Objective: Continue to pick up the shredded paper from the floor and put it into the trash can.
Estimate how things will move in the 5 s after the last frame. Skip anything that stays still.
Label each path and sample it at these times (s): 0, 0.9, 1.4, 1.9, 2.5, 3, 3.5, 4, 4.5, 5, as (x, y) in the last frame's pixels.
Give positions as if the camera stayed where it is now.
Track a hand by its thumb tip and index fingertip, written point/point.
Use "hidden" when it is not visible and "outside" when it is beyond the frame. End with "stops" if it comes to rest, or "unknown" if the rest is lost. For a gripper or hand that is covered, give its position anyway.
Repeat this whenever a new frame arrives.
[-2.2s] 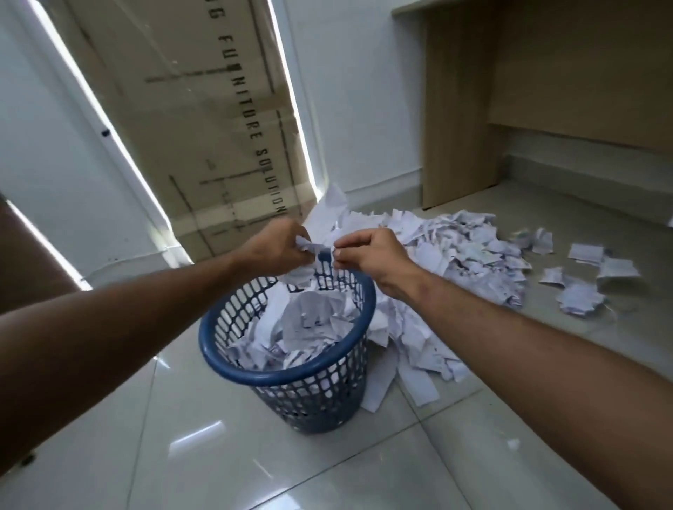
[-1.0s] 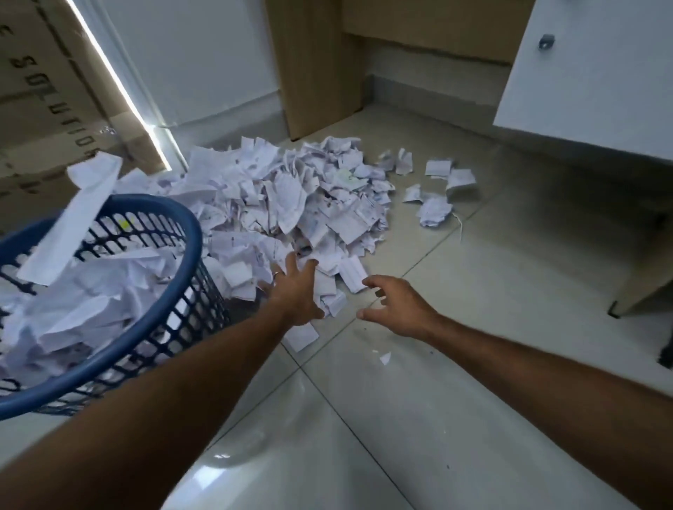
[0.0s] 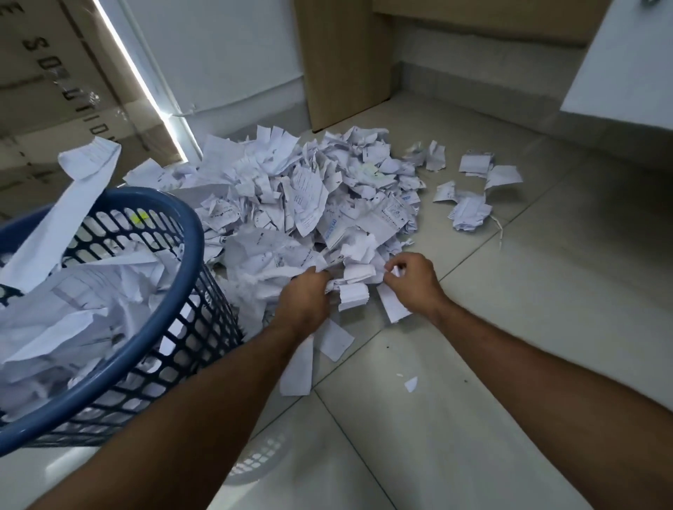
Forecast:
handful of torn white paper scraps: (355, 276) (129, 139) (85, 312) (63, 313) hidden hidden hidden hidden hidden hidden
large bunch of crumpled paper scraps: hidden hidden hidden hidden hidden (300, 164) (300, 164) (312, 175) (319, 176) (341, 103)
small bunch of white paper scraps: hidden hidden hidden hidden hidden hidden (389, 200) (389, 200) (410, 206) (487, 156)
left hand: (333, 291)/(335, 276) (86, 177)/(96, 154) (106, 341)/(127, 293) (53, 228)/(78, 201) (324, 252)/(319, 209) (330, 218)/(299, 162) (324, 218)/(304, 178) (297, 200)/(294, 184) (309, 203)/(307, 180) (314, 132)/(315, 111)
right hand: (386, 275)/(386, 273) (209, 139)/(209, 109) (123, 281)/(125, 260) (104, 188)/(109, 196) (327, 211)/(322, 212) (351, 217)/(354, 208) (353, 208)/(354, 201) (352, 251)/(382, 209) (393, 257)/(390, 256) (402, 192)/(402, 189)

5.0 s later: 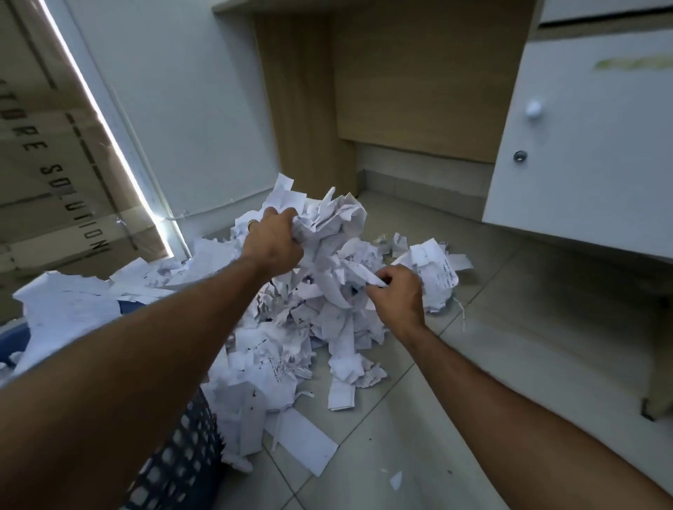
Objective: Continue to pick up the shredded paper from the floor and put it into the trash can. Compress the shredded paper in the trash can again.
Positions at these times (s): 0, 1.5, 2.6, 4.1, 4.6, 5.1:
large bunch of crumpled paper scraps: (313, 226) (33, 348) (62, 408) (131, 363) hidden hidden
left hand: (293, 242)/(293, 225) (40, 391)/(39, 390) (89, 441)/(116, 345) (133, 369)/(144, 328) (135, 377)/(150, 326) (128, 398)/(153, 325)
right hand: (369, 286)/(369, 283) (42, 390)/(62, 278) (84, 414)/(108, 376) (134, 361)/(176, 334) (135, 359)/(177, 335) (133, 349)/(173, 333)

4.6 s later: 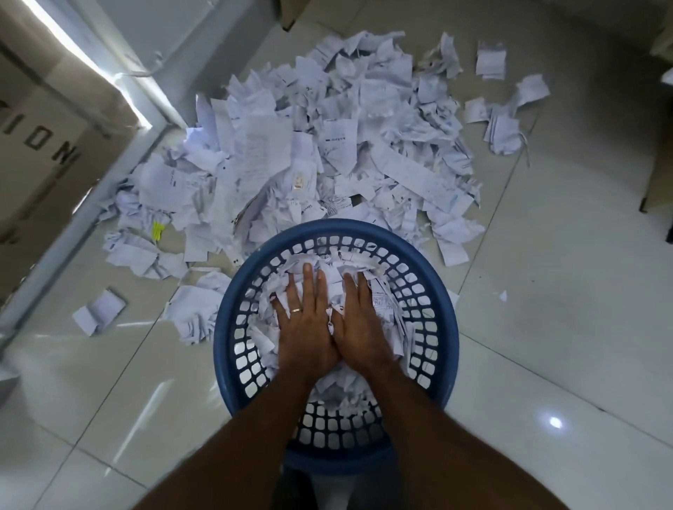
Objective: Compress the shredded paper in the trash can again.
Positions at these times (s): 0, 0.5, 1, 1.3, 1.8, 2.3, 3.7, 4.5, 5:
blue plastic mesh trash can: (336, 345) (336, 345) (331, 326) (324, 326) (317, 322) (326, 300) (536, 223) (560, 220) (560, 220)
left hand: (342, 319)/(316, 272) (356, 337)/(317, 270) (398, 340)/(357, 272) (392, 331)/(349, 270) (374, 321)/(342, 272) (356, 321)/(328, 283) (562, 181)/(544, 179) (404, 253)/(392, 228) (286, 237)/(248, 188)
right hand: (332, 307)/(348, 272) (335, 304)/(352, 274) (420, 269)/(428, 260) (421, 271)/(425, 264) (418, 270)/(424, 260) (435, 285)/(437, 283) outside (453, 245)/(461, 224) (293, 252)/(307, 205)

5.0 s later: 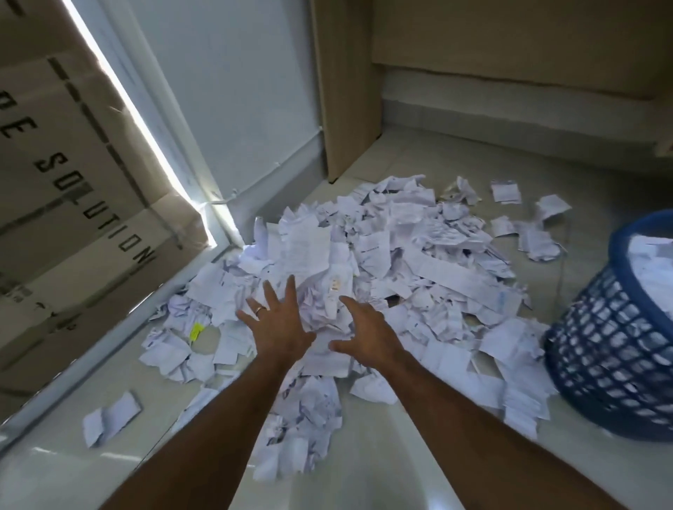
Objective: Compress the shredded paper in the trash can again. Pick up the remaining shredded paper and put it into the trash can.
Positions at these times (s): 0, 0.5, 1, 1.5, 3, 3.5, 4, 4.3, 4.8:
long torn white paper sheet: (303, 252) (276, 268) (323, 216) (593, 188) outside outside stops
handful of crumpled white paper scraps: (342, 310) (334, 315) (414, 249) outside outside hidden hidden hidden hidden
bunch of paper with stained printed sheet: hidden hidden hidden hidden (357, 304) (357, 304) (343, 317) (344, 313) (401, 281)
left hand: (319, 331)/(287, 279) (271, 315)/(275, 314) (313, 275)/(320, 272) (542, 261)/(544, 247) (541, 308)/(545, 310) (408, 331)/(403, 326) (309, 345)/(289, 340) (300, 332)/(294, 327) (402, 333)/(392, 305)
right hand: (326, 345)/(343, 298) (331, 318)/(338, 315) (411, 246)/(431, 238) outside outside (441, 315)/(441, 303) (352, 341)/(377, 336) (374, 338)/(377, 322) (393, 296)/(410, 294)

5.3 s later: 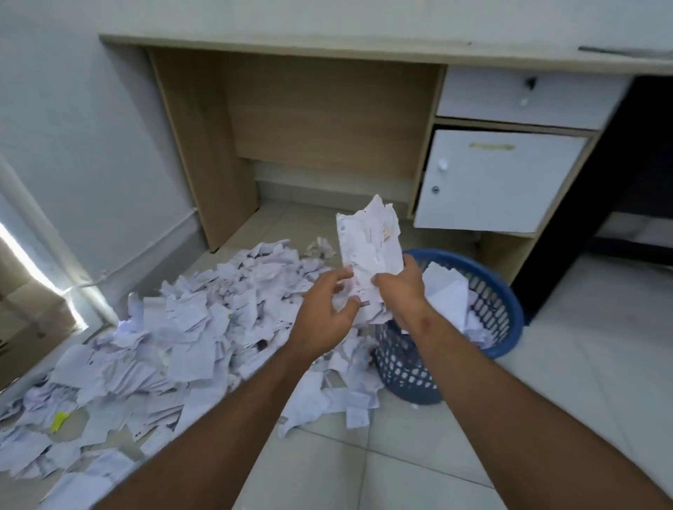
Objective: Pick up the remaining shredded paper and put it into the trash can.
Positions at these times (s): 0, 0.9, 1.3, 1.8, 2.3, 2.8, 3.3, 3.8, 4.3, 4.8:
bunch of paper with stained printed sheet: (370, 252) (422, 325) (438, 286) (438, 286) (438, 286) (438, 286) (438, 286) hidden hidden hidden
clump of small white paper scraps: (178, 491) (178, 491) (178, 491) (178, 491) (179, 478) (183, 417) (271, 284) (450, 262) (429, 306) (426, 317)
left hand: (359, 296)/(354, 272) (425, 331)/(413, 313) (387, 286)/(388, 285) (204, 399)/(192, 385) (176, 472)/(164, 438) (173, 421)/(166, 409) (263, 299)/(256, 283) (461, 288)/(455, 270) (443, 319)/(425, 279) (426, 343)/(422, 295)
right hand: (374, 276)/(389, 257) (441, 321)/(442, 312) (411, 278)/(415, 266) (225, 370)/(230, 356) (181, 469)/(184, 427) (198, 404)/(204, 403) (289, 282)/(290, 272) (458, 260)/(472, 245) (432, 297)/(444, 286) (429, 306)/(445, 301)

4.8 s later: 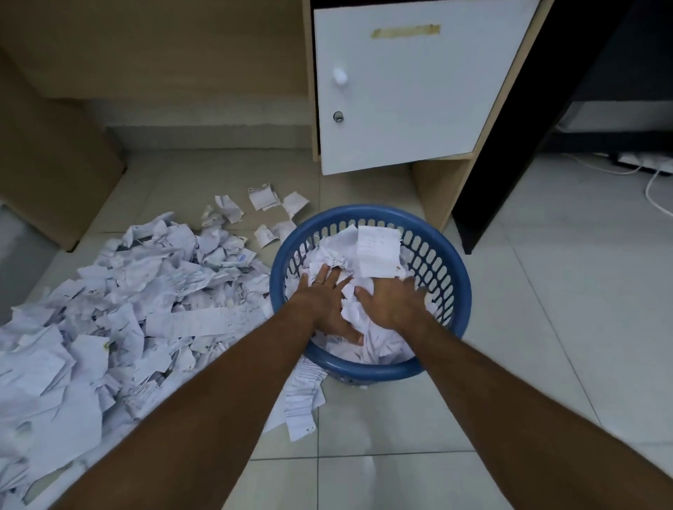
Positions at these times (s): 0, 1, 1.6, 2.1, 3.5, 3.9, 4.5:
bundle of white paper pieces and strips: hidden hidden hidden outside outside outside (177, 303)
left hand: (360, 337)/(349, 270) (354, 333)/(347, 263) (338, 322)/(326, 244) (97, 457)/(70, 395) outside outside (152, 327)/(149, 297)
right hand: (358, 286)/(378, 269) (353, 302)/(361, 309) (329, 270)/(348, 247) (94, 440)/(124, 388) (70, 430)/(62, 427) (54, 392)/(52, 374) (333, 272)/(331, 228)

